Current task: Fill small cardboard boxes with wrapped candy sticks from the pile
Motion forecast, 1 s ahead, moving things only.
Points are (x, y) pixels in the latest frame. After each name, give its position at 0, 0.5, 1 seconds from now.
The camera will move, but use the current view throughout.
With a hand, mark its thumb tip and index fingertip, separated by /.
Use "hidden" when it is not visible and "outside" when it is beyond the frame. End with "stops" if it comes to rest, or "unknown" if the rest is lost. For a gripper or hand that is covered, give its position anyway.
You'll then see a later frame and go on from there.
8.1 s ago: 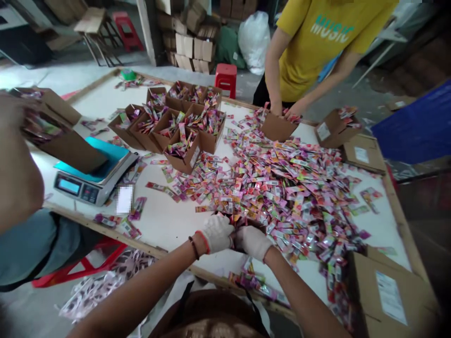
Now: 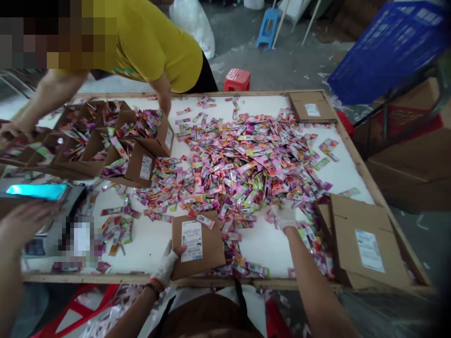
handful of wrapped candy sticks: (276, 212) (239, 223) (194, 237)
left hand: (185, 246)/(181, 240) (185, 249)/(188, 249) (182, 254)/(178, 232)

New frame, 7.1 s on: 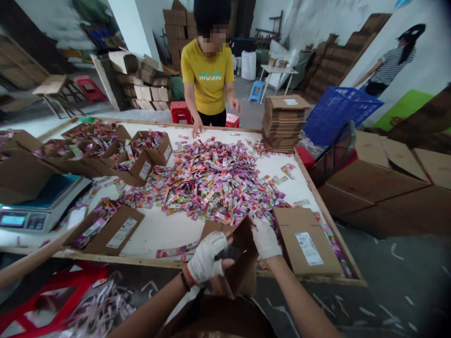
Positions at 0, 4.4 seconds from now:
small cardboard box with white label: (237, 260) (169, 232)
left hand: (232, 260)/(232, 241) (160, 226)/(163, 225)

